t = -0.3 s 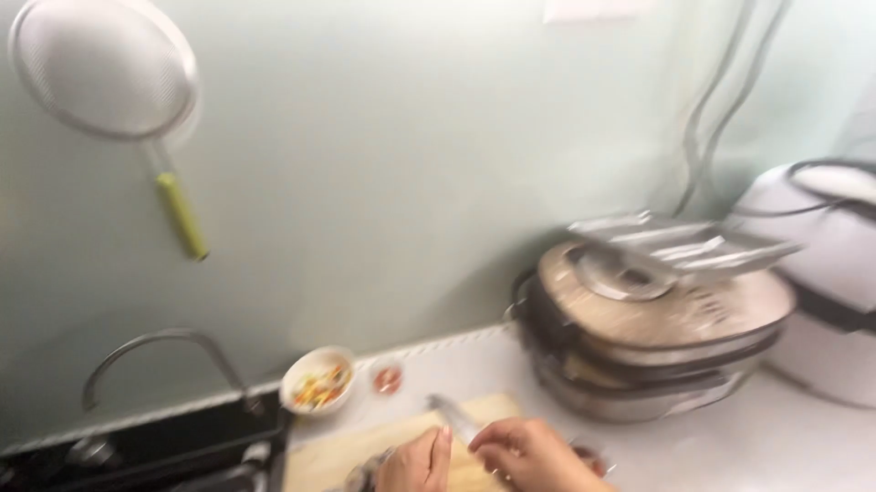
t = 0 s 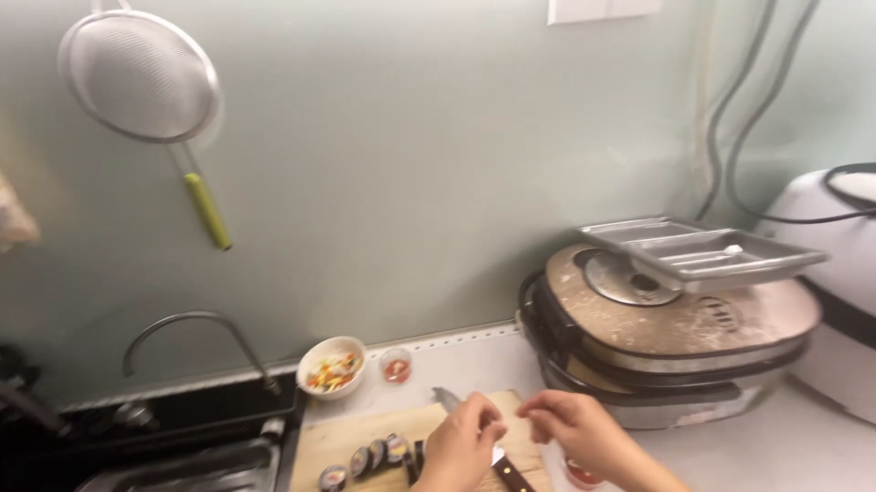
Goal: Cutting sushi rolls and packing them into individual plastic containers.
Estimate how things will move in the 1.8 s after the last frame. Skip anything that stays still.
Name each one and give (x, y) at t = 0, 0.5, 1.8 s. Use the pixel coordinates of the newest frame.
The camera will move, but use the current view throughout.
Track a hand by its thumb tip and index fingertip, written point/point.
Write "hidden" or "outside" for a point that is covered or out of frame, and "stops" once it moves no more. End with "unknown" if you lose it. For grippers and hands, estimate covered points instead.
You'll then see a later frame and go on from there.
small clear cup of red sauce: (583, 473) hidden outside
left hand: (498, 429)/(492, 424) (457, 429)/(449, 446) outside
right hand: (536, 418)/(523, 423) (551, 473)/(527, 426) outside

